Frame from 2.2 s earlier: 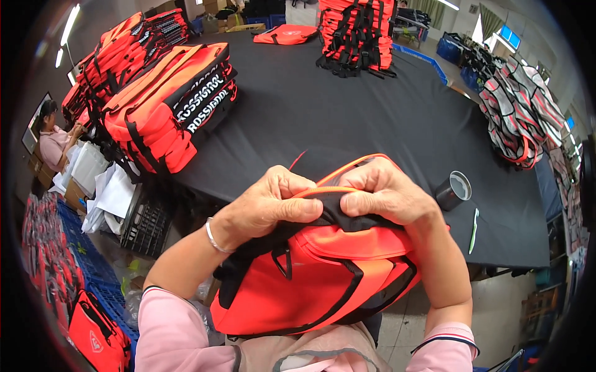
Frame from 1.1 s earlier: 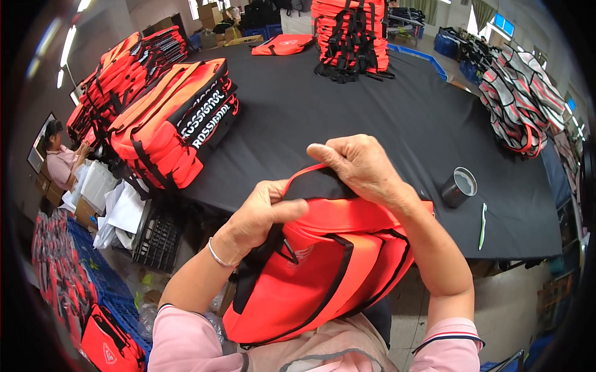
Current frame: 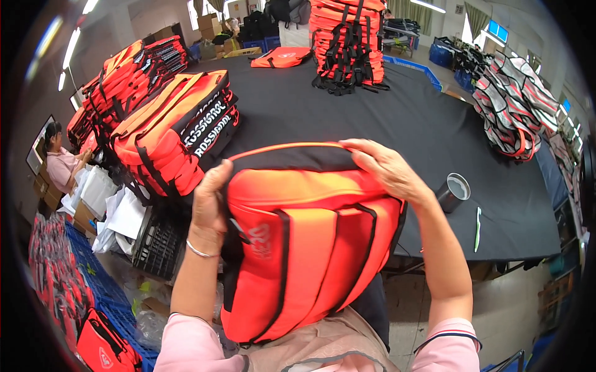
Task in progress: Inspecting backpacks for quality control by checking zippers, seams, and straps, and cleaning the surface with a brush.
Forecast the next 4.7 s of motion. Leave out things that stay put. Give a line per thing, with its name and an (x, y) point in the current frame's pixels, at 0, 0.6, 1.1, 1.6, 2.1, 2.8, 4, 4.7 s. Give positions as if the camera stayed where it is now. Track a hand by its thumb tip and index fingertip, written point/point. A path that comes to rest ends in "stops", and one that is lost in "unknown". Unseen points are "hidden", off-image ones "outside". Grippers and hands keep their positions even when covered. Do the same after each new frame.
neon red HERO backpack: (309, 237) (313, 215) (321, 237) (322, 231) (313, 246) (321, 238) (313, 244) (313, 243)
thread snips with orange cord: hidden (422, 211) (422, 211) (422, 211) (422, 211) (417, 213) (358, 183) (360, 186)
left hand: (218, 160)/(234, 159) (231, 149)/(223, 157) (280, 202)/(267, 171) (298, 153)/(301, 135) (295, 146)/(290, 135) (361, 186)/(353, 167) (363, 217)/(358, 198) (363, 218)/(358, 200)
right hand: (355, 155)/(346, 145) (384, 131)/(413, 146) (374, 186)/(375, 163) (357, 143)/(355, 139) (331, 149)/(343, 148) (417, 222)/(423, 213) (360, 190)/(362, 184) (360, 194)/(361, 190)

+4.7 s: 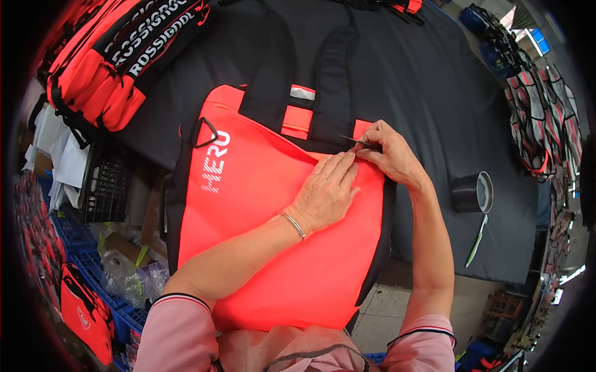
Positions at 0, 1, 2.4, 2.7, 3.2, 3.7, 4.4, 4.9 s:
neon red HERO backpack: (279, 206) (282, 209) (281, 215) (284, 216) (282, 215) (276, 216) (280, 223) (282, 221)
thread snips with orange cord: (363, 143) (396, 143) (382, 139) (374, 127) (321, 144) (352, 87) (303, 169) (290, 180)
left hand: (355, 189)/(355, 163) (348, 187)/(346, 160) (311, 143)/(304, 139) (300, 137)/(296, 136) (301, 141)/(296, 139) (356, 273)/(345, 268) (256, 144)/(244, 145) (285, 141)/(289, 136)
right hand: (359, 153)/(361, 147) (388, 152)/(386, 145) (363, 148)/(381, 131) (361, 141)/(381, 120) (324, 146)/(332, 139) (336, 92)/(347, 85) (290, 171)/(290, 171) (294, 184)/(289, 174)

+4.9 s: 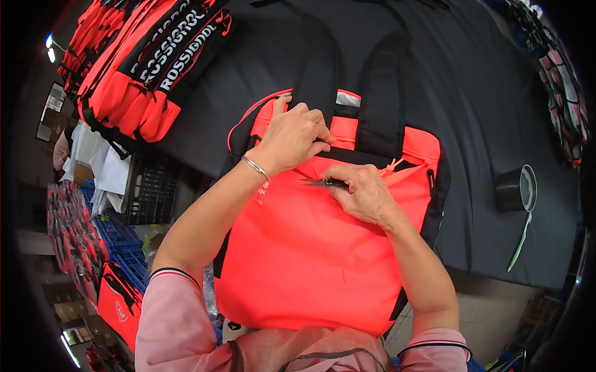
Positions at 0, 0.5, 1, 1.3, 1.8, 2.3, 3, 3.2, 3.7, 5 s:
neon red HERO backpack: (324, 223) (324, 225) (324, 226) (323, 225) (320, 224) (319, 227) (315, 229) stops
thread snips with orange cord: (330, 183) (336, 146) (332, 150) (332, 150) (317, 192) (309, 203) (296, 170) (288, 172) (312, 152) (308, 135)
left hand: (324, 143)/(327, 137) (307, 144)/(304, 143) (309, 140)/(306, 140) (308, 144)/(306, 147) (279, 133)/(256, 106) (261, 150)/(266, 129) (260, 162)/(267, 140) (259, 161)/(268, 140) stops
right hand: (335, 187)/(328, 177) (330, 156)/(341, 142) (332, 157)/(344, 151) (332, 155)/(344, 150) (306, 205)/(308, 171) (305, 207)/(299, 182) (297, 165)/(292, 158) (306, 161)/(292, 153) (310, 158)/(321, 143) (287, 144)/(293, 122)

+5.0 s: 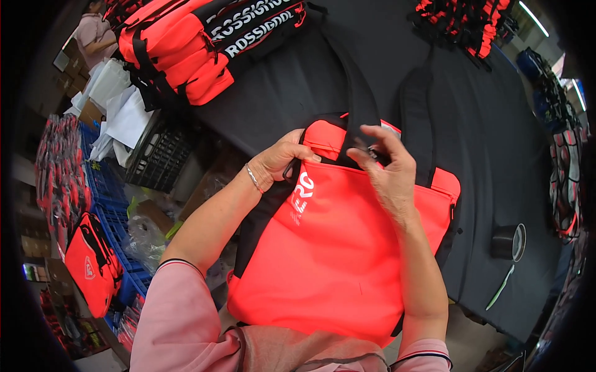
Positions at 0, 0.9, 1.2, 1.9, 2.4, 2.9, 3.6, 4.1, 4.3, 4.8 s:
neon red HERO backpack: (340, 234) (336, 229) (345, 230) (347, 224) (349, 230) (355, 252) (361, 248) (360, 245) stops
thread snips with orange cord: (372, 153) (435, 283) (434, 260) (366, 135) (447, 122) (455, 232) (406, 247) (390, 285) stops
left hand: (316, 157)/(329, 142) (310, 98)/(306, 80) (342, 144)/(344, 128) (331, 138)/(325, 130) (342, 139)/(336, 131) (436, 141)/(428, 109) (369, 284)/(377, 273) (369, 279)/(378, 268) (368, 279)/(379, 269) (366, 283)/(376, 273)
right hand: (351, 154)/(363, 136) (431, 287)/(418, 299) (456, 252)/(435, 267) (367, 135)/(376, 134) (430, 123)/(436, 114) (440, 222)/(455, 204) (395, 250)/(382, 256) (392, 289)/(396, 286) stops

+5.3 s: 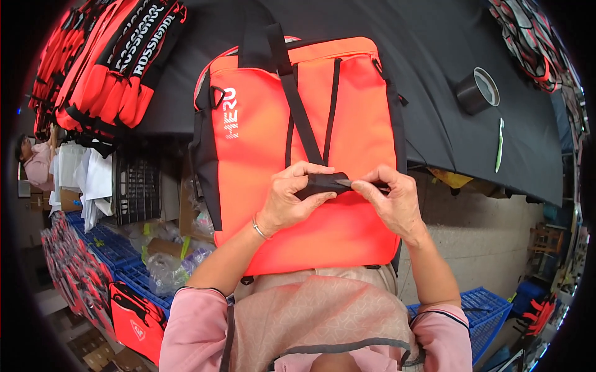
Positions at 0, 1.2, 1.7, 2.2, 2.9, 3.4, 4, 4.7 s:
neon red HERO backpack: (303, 156) (291, 170) (293, 166) (297, 164) (297, 165) (296, 165) stops
thread snips with orange cord: (354, 184) (333, 181) (330, 172) (328, 171) (322, 178) (331, 179) (338, 190) (336, 224)
left hand: (331, 196)/(334, 182) (258, 265)/(243, 264) (308, 241)/(309, 224) (304, 243)/(309, 233) (292, 209)/(278, 214) (308, 234)/(274, 195) (311, 242)/(268, 199) (310, 213)/(310, 209)
right hand: (355, 186)/(362, 184) (312, 189)/(321, 199) (314, 179)/(316, 189) (311, 179)/(316, 190) (312, 186)/(325, 197) (315, 186)/(321, 192) (316, 197)/(319, 198) (336, 234)/(337, 208)

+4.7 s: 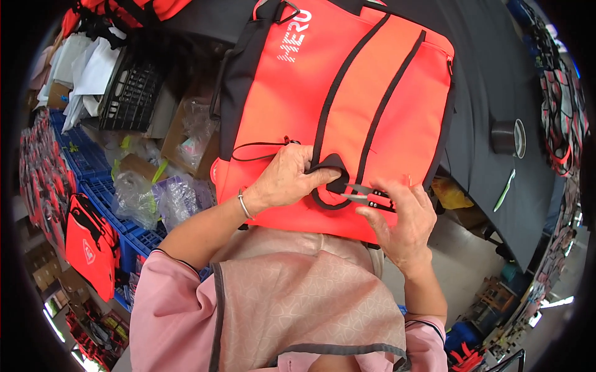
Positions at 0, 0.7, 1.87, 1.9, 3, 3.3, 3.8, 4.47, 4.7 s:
thread snips with orange cord: (367, 196) (347, 193) (348, 188) (348, 188) (347, 187) (365, 195) (333, 209) (365, 207) (366, 206)
left hand: (336, 175)/(335, 171) (339, 177)/(335, 170) (336, 177)/(332, 171) (335, 177)/(332, 172) (340, 179)/(341, 173) (343, 178)/(341, 171) (343, 176)/(333, 173) (350, 178)/(350, 171) (353, 178)/(351, 174)
right hand: (361, 207)/(377, 179) (362, 194)/(362, 192) (370, 192)/(367, 184) (370, 190)/(366, 185) (359, 194)/(365, 186) (356, 209)/(364, 188) (343, 199)/(335, 191) (363, 215)/(376, 200) (361, 213)/(375, 202)

